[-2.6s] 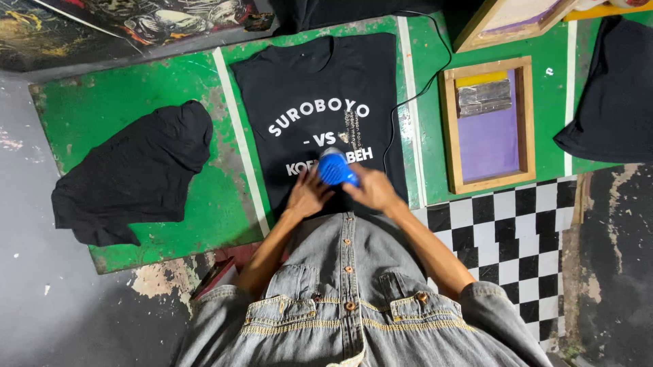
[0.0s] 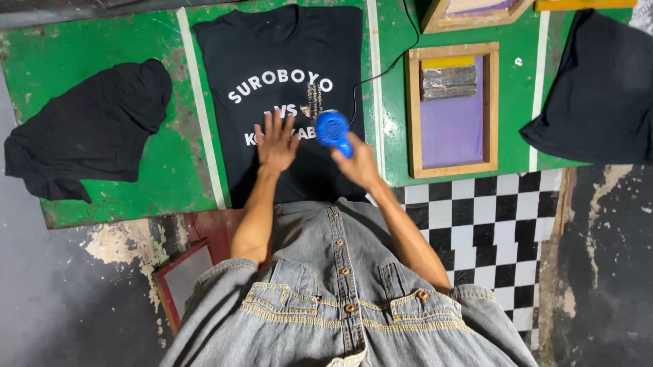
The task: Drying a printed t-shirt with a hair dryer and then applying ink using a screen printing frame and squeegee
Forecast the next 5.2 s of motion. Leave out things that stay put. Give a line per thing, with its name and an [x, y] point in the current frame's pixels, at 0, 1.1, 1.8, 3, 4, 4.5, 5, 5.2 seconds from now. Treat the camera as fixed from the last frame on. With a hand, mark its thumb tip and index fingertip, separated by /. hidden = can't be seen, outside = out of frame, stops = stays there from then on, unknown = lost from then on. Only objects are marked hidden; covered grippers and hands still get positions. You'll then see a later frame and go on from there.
blue hair dryer: [333, 131] [307, 142] [347, 92] [324, 81] [318, 52] [331, 136] [306, 64] [325, 127]
left hand: [296, 137]/[291, 115] [319, 150]/[323, 131] [287, 108]/[288, 87] [264, 95]/[261, 72] [320, 113]/[319, 94] [297, 96]/[295, 74] [300, 105]/[299, 82] [276, 98]/[271, 75]
right hand: [331, 152]/[335, 145] [308, 163]/[314, 158] [331, 110]/[334, 112] [314, 99]/[319, 102] [307, 72]/[314, 76] [318, 148]/[325, 153] [290, 79]/[298, 86] [310, 136]/[318, 143]

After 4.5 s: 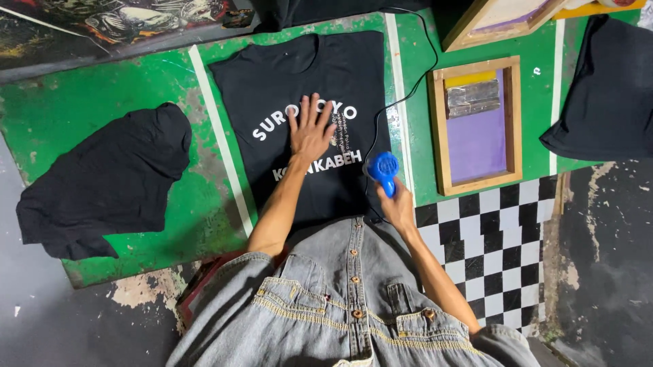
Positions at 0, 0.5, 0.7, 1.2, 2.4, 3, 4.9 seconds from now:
blue hair dryer: [385, 170] [367, 111] [382, 165] [324, 79] [362, 168] [331, 122] [300, 119]
left hand: [337, 126]/[332, 103] [340, 134]/[337, 111] [315, 130]/[308, 107] [337, 142]/[335, 121] [300, 134]/[288, 112] [313, 141]/[303, 118] [296, 133]/[288, 115]
right hand: [373, 184]/[380, 187] [351, 128]/[359, 134] [367, 175]/[375, 181] [313, 103]/[323, 106] [349, 182]/[356, 185] [317, 145]/[325, 147] [298, 145]/[301, 143]

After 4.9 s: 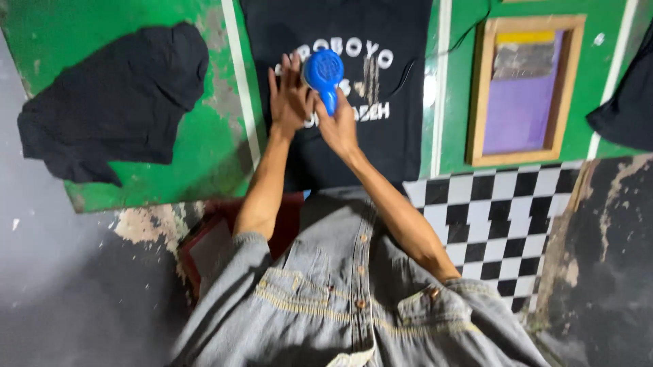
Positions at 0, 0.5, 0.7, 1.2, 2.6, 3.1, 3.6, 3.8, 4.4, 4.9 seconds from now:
blue hair dryer: [323, 74] [327, 95] [311, 65] [387, 160] [367, 110] [454, 162] [386, 150] [429, 157] [388, 95] [428, 184]
left hand: [312, 92]/[305, 71] [325, 118]/[317, 89] [322, 121]/[312, 94] [339, 131]/[328, 105] [355, 129]/[355, 110] [381, 148]/[376, 121] [399, 161]/[396, 137] [374, 157]/[362, 133] [381, 153]/[374, 129] [349, 152]/[335, 129]
right hand: [318, 104]/[321, 102] [315, 114]/[322, 117] [299, 90]/[307, 94] [371, 174]/[377, 177] [371, 140]/[378, 133] [434, 173]/[442, 170] [390, 169]/[395, 166] [415, 170]/[420, 171] [376, 122]/[382, 112] [415, 201]/[420, 200]

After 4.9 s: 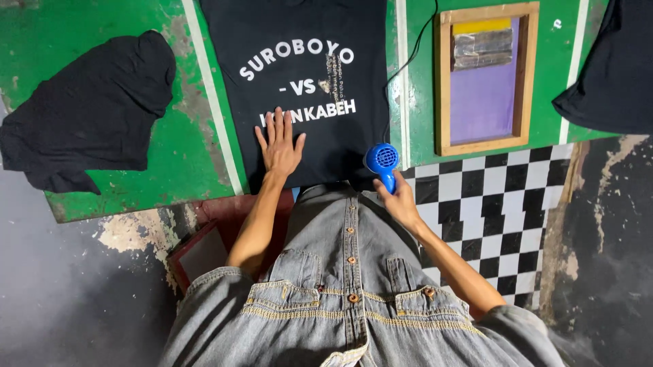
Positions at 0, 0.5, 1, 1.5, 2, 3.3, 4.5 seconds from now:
blue hair dryer: [383, 162] [327, 63] [371, 153] [308, 73] [348, 151] [315, 101] [304, 68]
left hand: [306, 135]/[289, 113] [342, 139]/[338, 117] [303, 138]/[290, 114] [330, 140]/[323, 116] [299, 140]/[284, 116] [321, 144]/[312, 117] [327, 145]/[318, 122]
right hand: [370, 181]/[377, 180] [312, 92]/[319, 90] [360, 174]/[365, 174] [299, 99]/[305, 98] [338, 172]/[342, 173] [303, 125]/[310, 121] [289, 98]/[296, 101]

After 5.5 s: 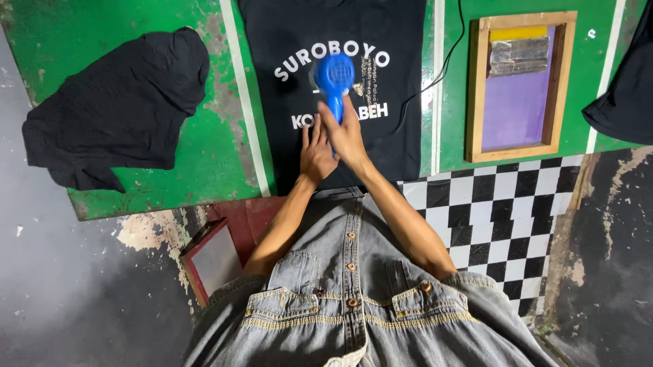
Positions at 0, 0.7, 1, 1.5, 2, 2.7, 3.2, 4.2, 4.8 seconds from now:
blue hair dryer: [335, 80] [363, 167] [333, 115] [338, 140] [334, 131] [349, 160] [309, 117] [330, 99] [376, 154]
left hand: [340, 145]/[334, 124] [319, 144]/[304, 120] [331, 150]/[322, 126] [318, 148]/[302, 124] [329, 153]/[321, 132] [313, 155]/[294, 131] [313, 150]/[308, 130] [338, 148]/[331, 122] [324, 146]/[308, 121]
right hand: [318, 108]/[325, 108] [353, 190]/[357, 190] [319, 138]/[324, 141] [331, 163]/[334, 167] [321, 154]/[327, 155] [341, 180]/[345, 184] [301, 142]/[306, 142] [319, 123]/[322, 123] [361, 175]/[365, 177]

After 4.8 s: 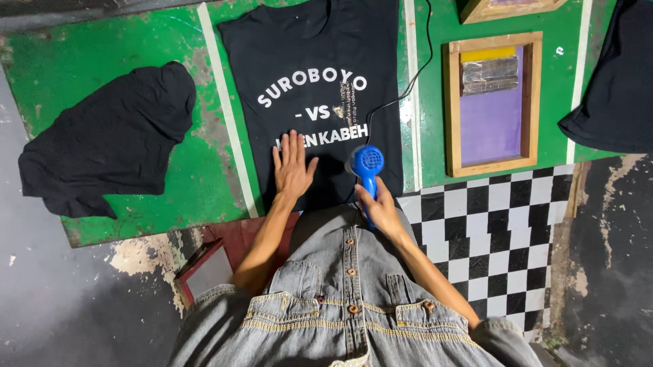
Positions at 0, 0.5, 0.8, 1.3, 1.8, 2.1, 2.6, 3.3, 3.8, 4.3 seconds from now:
blue hair dryer: [367, 165] [344, 110] [381, 157] [352, 118] [370, 146] [363, 148] [362, 136] [360, 142] [372, 173] [357, 111]
left hand: [318, 158]/[302, 135] [345, 167]/[337, 142] [327, 157]/[313, 132] [347, 153]/[343, 127] [328, 150]/[313, 128] [337, 151]/[323, 126] [343, 160]/[333, 136] [356, 161]/[351, 139] [321, 151]/[305, 128] [353, 163]/[346, 138]
right hand: [354, 186]/[358, 188] [330, 137]/[335, 131] [366, 177]/[370, 177] [337, 144]/[343, 143] [357, 169]/[362, 170] [352, 172]/[356, 169] [351, 166]/[355, 163] [342, 172]/[349, 160] [361, 197]/[362, 190] [340, 142]/[345, 136]

